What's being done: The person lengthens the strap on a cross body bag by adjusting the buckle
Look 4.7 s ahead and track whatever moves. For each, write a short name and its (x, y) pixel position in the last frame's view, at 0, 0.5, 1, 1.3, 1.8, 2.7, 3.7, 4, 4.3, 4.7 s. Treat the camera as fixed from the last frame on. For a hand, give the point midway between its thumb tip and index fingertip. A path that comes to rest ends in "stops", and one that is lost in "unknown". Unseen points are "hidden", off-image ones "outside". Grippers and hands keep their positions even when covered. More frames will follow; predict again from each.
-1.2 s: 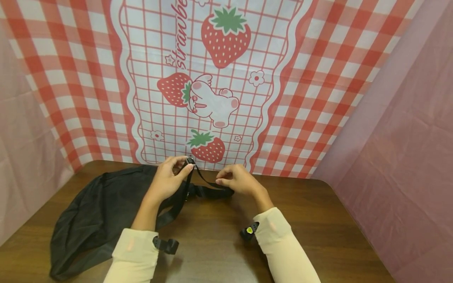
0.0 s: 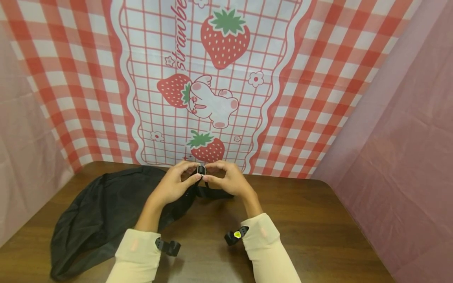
left hand: (205, 170) (207, 172) (195, 183) (193, 186) (193, 185) (195, 181) (197, 183) (198, 179) stops

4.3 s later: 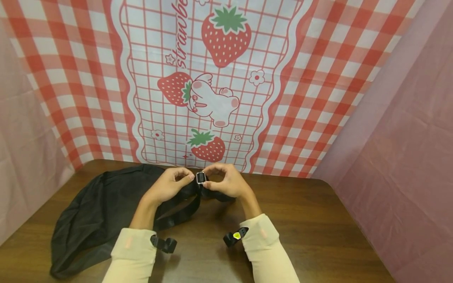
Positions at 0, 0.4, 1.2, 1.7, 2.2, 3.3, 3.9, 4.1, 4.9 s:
left hand: (199, 177) (201, 177) (197, 181) (196, 180) (196, 182) (192, 185) (194, 178) stops

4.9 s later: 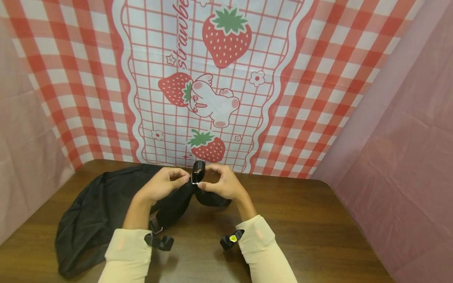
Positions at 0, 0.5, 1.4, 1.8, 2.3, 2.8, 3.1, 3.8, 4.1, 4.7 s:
left hand: (194, 179) (189, 185) (190, 182) (189, 185) (193, 177) (198, 178) (199, 176) (197, 174) (195, 171) (193, 167)

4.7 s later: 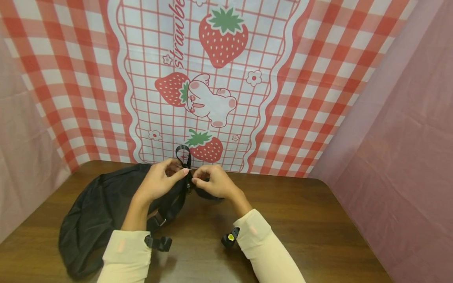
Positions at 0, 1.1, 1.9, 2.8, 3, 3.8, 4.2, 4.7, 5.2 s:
left hand: (191, 167) (189, 166) (189, 166) (190, 167) (192, 168) (196, 170) (198, 170) (201, 171) (198, 176)
right hand: (198, 180) (213, 196) (228, 201) (227, 199) (222, 194) (205, 174) stops

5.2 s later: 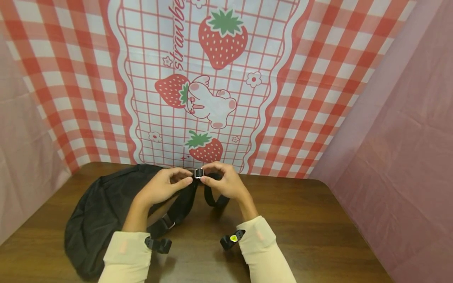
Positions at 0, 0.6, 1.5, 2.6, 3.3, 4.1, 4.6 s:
left hand: (198, 177) (190, 186) (189, 189) (185, 192) (188, 185) (187, 183) (189, 177)
right hand: (206, 175) (205, 177) (202, 179) (201, 179) (199, 180) stops

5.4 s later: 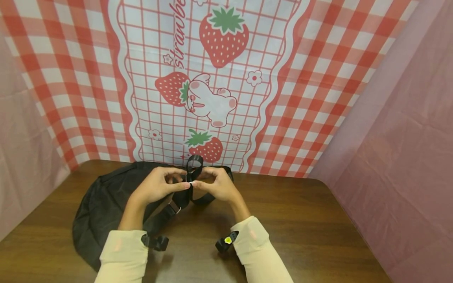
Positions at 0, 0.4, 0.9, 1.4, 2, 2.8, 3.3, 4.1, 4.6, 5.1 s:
left hand: (194, 179) (193, 178) (192, 177) (191, 176) (191, 177) (189, 177) (189, 177) (202, 189) (224, 210) (232, 223)
right hand: (198, 180) (197, 180) (198, 184) (197, 191) (201, 191) (216, 203) (232, 205) (250, 204) (271, 203) (285, 206)

